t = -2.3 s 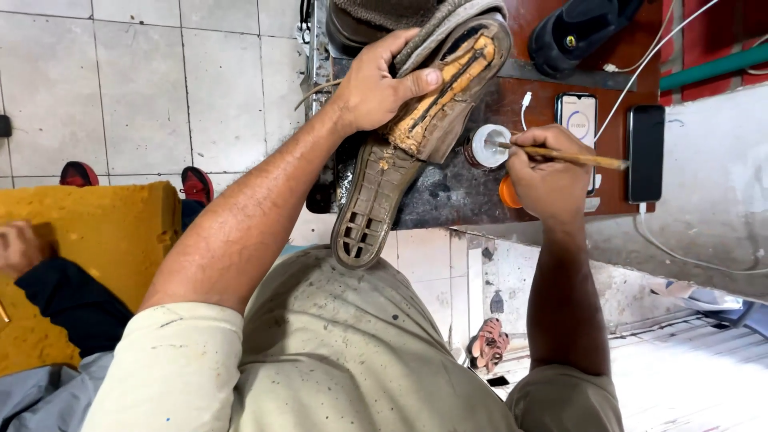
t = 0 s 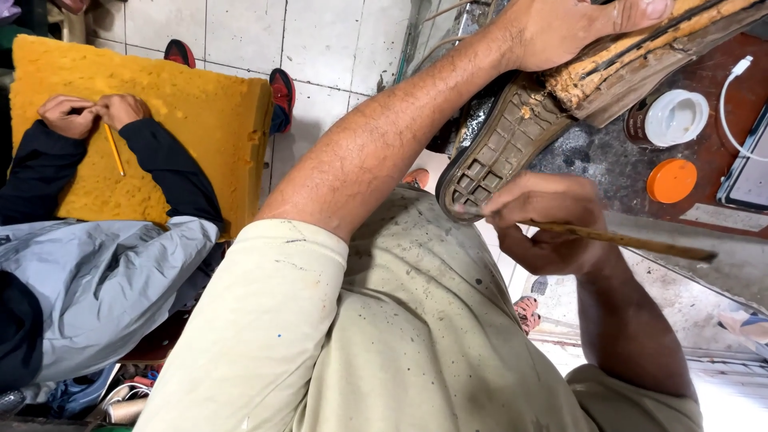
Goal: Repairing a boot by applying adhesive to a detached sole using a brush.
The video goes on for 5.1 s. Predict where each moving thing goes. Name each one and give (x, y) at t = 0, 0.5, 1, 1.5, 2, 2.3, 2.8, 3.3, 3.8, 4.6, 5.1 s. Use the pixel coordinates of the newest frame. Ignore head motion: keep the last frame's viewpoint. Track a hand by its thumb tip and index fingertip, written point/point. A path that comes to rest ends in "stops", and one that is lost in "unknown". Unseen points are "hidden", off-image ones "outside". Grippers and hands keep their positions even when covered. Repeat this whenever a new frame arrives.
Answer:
brown boot with detached sole: (582, 86) (572, 79) (560, 70) (547, 59) (533, 53) (509, 75) (444, 26) (444, 30) (445, 32) (451, 27) (457, 30)
long wooden-handled brush: (594, 235) (624, 235) (701, 250) (755, 154) outside (705, 307) (647, 279) (642, 254) (630, 226) (596, 222) (584, 196)
right hand: (502, 222)/(498, 232) (521, 217)/(518, 227) (592, 215)/(592, 222) (703, 127)/(710, 120) (749, 186)/(755, 179) (633, 278)/(662, 283) (575, 223)/(593, 235) (557, 205)/(566, 215) (562, 175)/(562, 190) (554, 166)/(546, 183) (551, 145)/(534, 151)

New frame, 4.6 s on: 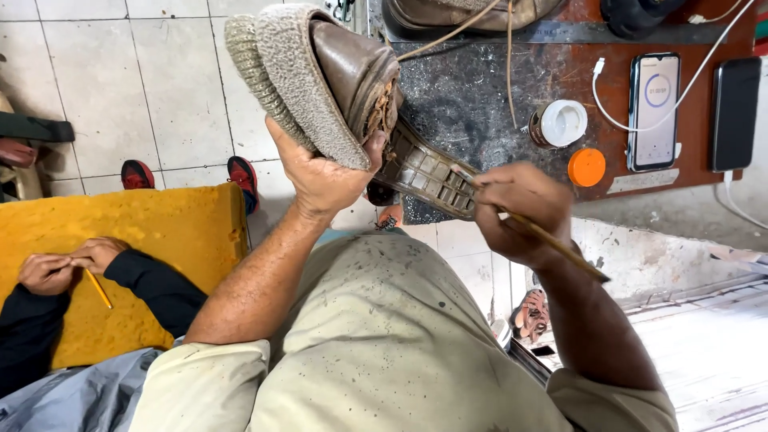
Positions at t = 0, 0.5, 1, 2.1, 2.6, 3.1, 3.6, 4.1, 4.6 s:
brown boot with detached sole: (364, 110) (368, 112) (365, 114) (361, 114) (400, 117) (402, 121) (406, 121) (405, 117) (405, 115)
long wooden-handled brush: (532, 228) (513, 211) (560, 180) (665, 196) (669, 131) (638, 190) (590, 221) (542, 214) (547, 205)
left hand: (371, 139)/(300, 101) (376, 146)/(331, 105) (371, 138)/(335, 115) (380, 135)/(343, 113) (400, 132)/(360, 102) (407, 141)/(364, 103) (404, 141)/(364, 109) (406, 140)/(363, 108) (407, 138)/(356, 97)
right hand: (484, 192)/(481, 208) (474, 177)/(460, 188) (511, 191)/(509, 202) (562, 178)/(570, 191) (607, 120)/(615, 118) (587, 199)/(595, 194) (501, 211)/(514, 215) (491, 203)/(490, 206) (484, 196)/(479, 203)

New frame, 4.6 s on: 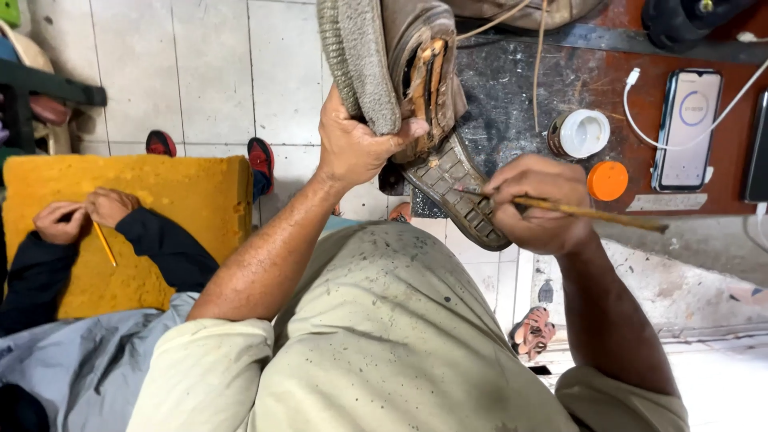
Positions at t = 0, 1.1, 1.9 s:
brown boot with detached sole: (422, 102) (425, 100) (451, 158)
long wooden-handled brush: (559, 208) (537, 235) (699, 150)
left hand: (421, 126)/(375, 79) (417, 123)/(378, 90) (463, 102)/(433, 97)
right hand: (494, 193)/(488, 200) (508, 189)/(505, 203) (631, 135)/(643, 134)

